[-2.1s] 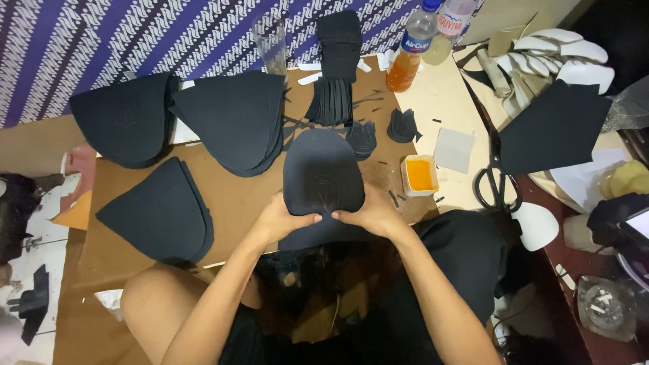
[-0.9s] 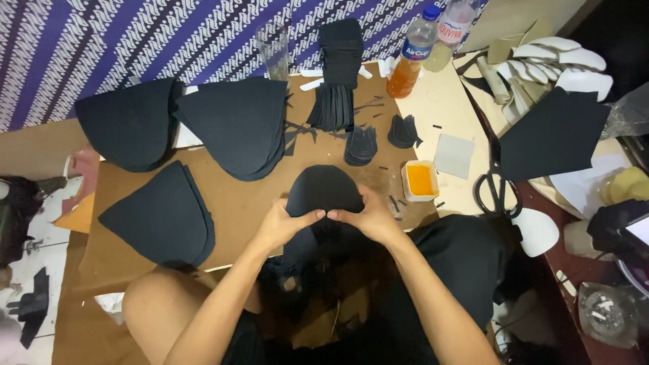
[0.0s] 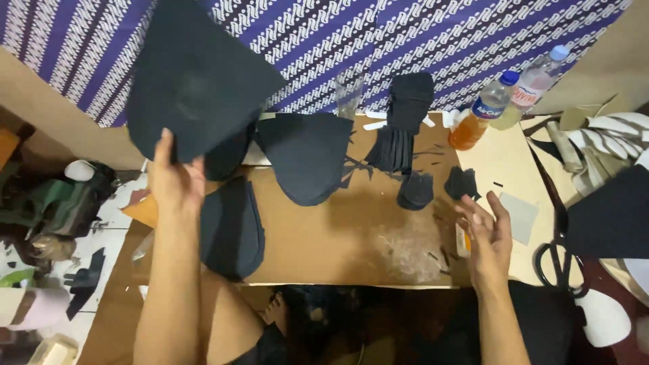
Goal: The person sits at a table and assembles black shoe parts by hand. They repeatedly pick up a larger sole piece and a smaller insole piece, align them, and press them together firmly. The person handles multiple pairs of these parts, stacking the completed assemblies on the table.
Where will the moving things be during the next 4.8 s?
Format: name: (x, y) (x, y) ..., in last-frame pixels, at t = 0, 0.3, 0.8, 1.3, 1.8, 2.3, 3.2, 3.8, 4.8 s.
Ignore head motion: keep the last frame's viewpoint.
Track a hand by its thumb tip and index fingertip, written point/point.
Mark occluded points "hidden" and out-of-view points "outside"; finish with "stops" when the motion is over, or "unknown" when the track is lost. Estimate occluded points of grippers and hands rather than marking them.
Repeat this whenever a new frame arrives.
large black shoe panel: (196, 86) (205, 131) stops
large black shoe panel: (303, 153) (303, 153) (306, 149) (325, 144) (374, 244) stops
left hand: (167, 122)/(169, 128) (213, 151)/(214, 159) (295, 162)/(262, 160) (314, 153)/(297, 134) (360, 234)/(346, 229) (353, 241)/(347, 205) (354, 248)/(358, 223) stops
right hand: (474, 218)/(489, 195) (470, 221)/(489, 201) (464, 244)/(483, 224) (473, 239)/(474, 231) (481, 260)/(488, 263) (485, 261)/(493, 262) (382, 249)/(373, 233) (379, 251)/(371, 239) (384, 249)/(372, 238)

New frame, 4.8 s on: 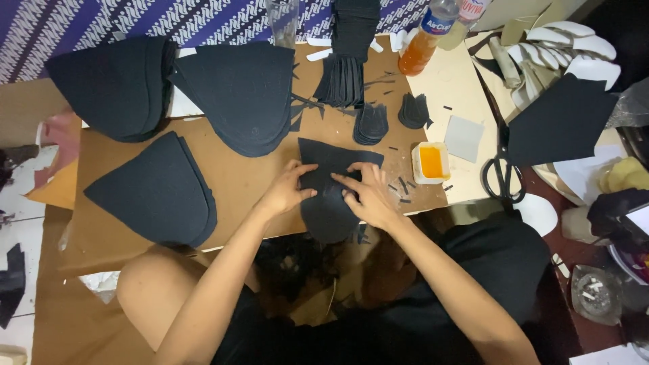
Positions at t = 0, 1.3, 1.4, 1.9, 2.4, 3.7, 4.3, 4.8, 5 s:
left hand: (315, 193)/(316, 169) (318, 209)/(292, 191) (319, 208)/(299, 190) (311, 175)/(300, 153) (308, 175)/(297, 151) (298, 171)/(299, 146) (312, 194)/(293, 173) (313, 192)/(296, 169) (312, 186)/(296, 173)
right hand: (347, 190)/(334, 181) (346, 201)/(338, 176) (350, 196)/(344, 171) (336, 203)/(330, 177) (323, 199)/(325, 177) (350, 198)/(340, 183) (421, 173)/(426, 167) (450, 168)/(448, 170) (450, 174)/(451, 177)

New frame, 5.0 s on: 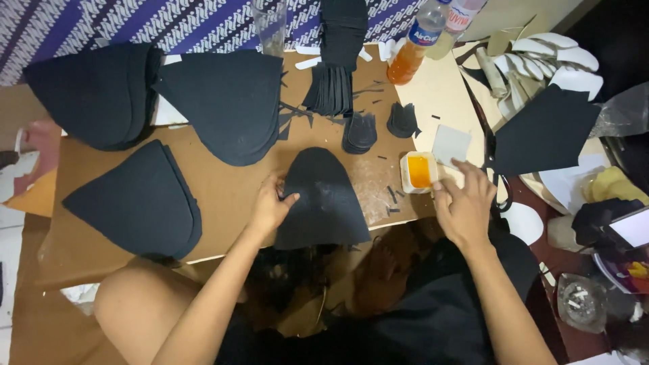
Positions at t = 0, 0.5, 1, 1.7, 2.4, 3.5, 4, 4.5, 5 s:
left hand: (300, 196)/(285, 183) (298, 194)/(289, 175) (297, 194)/(290, 173) (296, 188)/(291, 171) (296, 182)/(294, 170) stops
right hand: (438, 186)/(439, 188) (331, 204)/(318, 184) (330, 207)/(328, 196) (330, 206)/(312, 192) (331, 219)/(310, 211) (340, 214)/(317, 204) (334, 218)/(315, 202) (332, 201)/(319, 197) (331, 218)/(314, 212)

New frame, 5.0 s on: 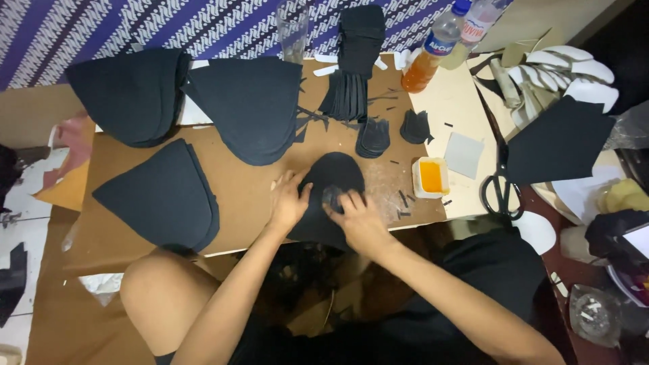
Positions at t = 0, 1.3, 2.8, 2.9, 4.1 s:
large black shoe panel: (332, 204) (330, 203) (327, 193) (329, 194) (338, 184)
small black tulip-shaped patch: (415, 125) (415, 125) (415, 122) (417, 118) (326, 211)
left hand: (311, 183)/(308, 174) (311, 184)/(308, 172) (297, 183)/(295, 173) (295, 186)/(292, 172) (318, 204)/(315, 207)
right hand: (343, 218)/(327, 211) (346, 204)/(332, 195) (430, 127)/(448, 108) (435, 120)/(452, 104) (338, 205)/(346, 189)

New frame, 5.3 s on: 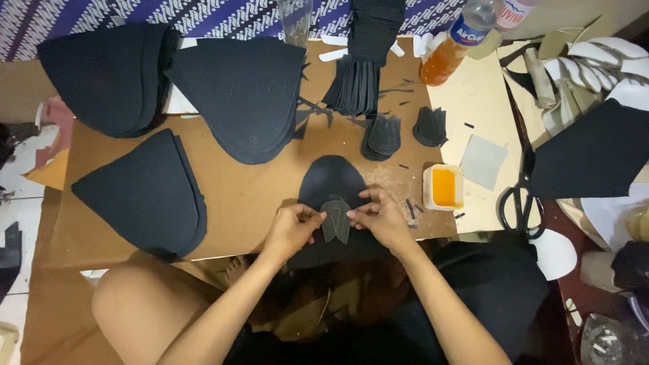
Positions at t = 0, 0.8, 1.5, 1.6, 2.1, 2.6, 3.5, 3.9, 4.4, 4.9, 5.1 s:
large black shoe panel: (335, 210) (335, 210) (335, 210) (335, 210) (335, 210) (335, 210) (335, 210) (335, 210) (338, 219) (335, 221) (335, 224)
left hand: (323, 218)/(317, 221) (320, 211)/(317, 215) (324, 210)/(314, 211) (325, 211)/(316, 207) (326, 212)/(327, 199) (327, 215)/(325, 200) (331, 225)/(326, 201) (329, 222)/(326, 203) (331, 229)/(327, 201) (329, 232)/(332, 206) (328, 234)/(333, 207)
right hand: (350, 215)/(361, 196) (349, 206)/(363, 192) (349, 205)/(364, 191) (349, 205)/(365, 191) (346, 197)/(351, 181) (342, 207)/(348, 183) (340, 213)/(343, 185) (344, 225)/(343, 184) (346, 226)/(343, 193) (348, 228)/(348, 192) (347, 229)/(344, 187)

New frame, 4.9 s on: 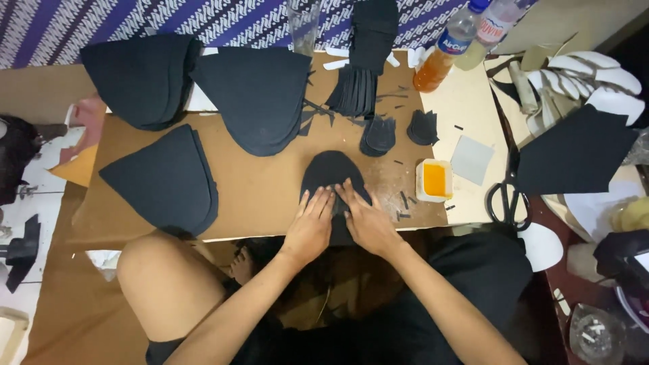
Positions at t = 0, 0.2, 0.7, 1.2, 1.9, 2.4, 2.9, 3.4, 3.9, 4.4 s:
large black shoe panel: (334, 200) (333, 201) (334, 201) (334, 200) (336, 201) (334, 201) (332, 199) (338, 199) (330, 185) (306, 206)
small black tulip-shaped patch: (336, 202) (337, 202) (336, 201) (336, 200) (338, 203) (338, 203) (334, 202) (335, 203) (318, 191) (312, 222)
left hand: (328, 218)/(332, 194) (328, 219)/(333, 194) (328, 216)/(334, 195) (341, 240)/(334, 212) (330, 213)/(338, 201) (332, 221)/(336, 195) (346, 228)/(330, 193) (349, 230)/(324, 190) (360, 275)/(363, 235) (303, 236)/(298, 217)
right hand: (346, 213)/(347, 178) (345, 214)/(343, 175) (347, 237)/(342, 207) (346, 231)/(343, 203) (344, 244)/(340, 215) (340, 216)/(342, 184) (337, 195)/(348, 173) (334, 170)/(354, 126) (381, 187)/(437, 156) (334, 234)/(379, 178)

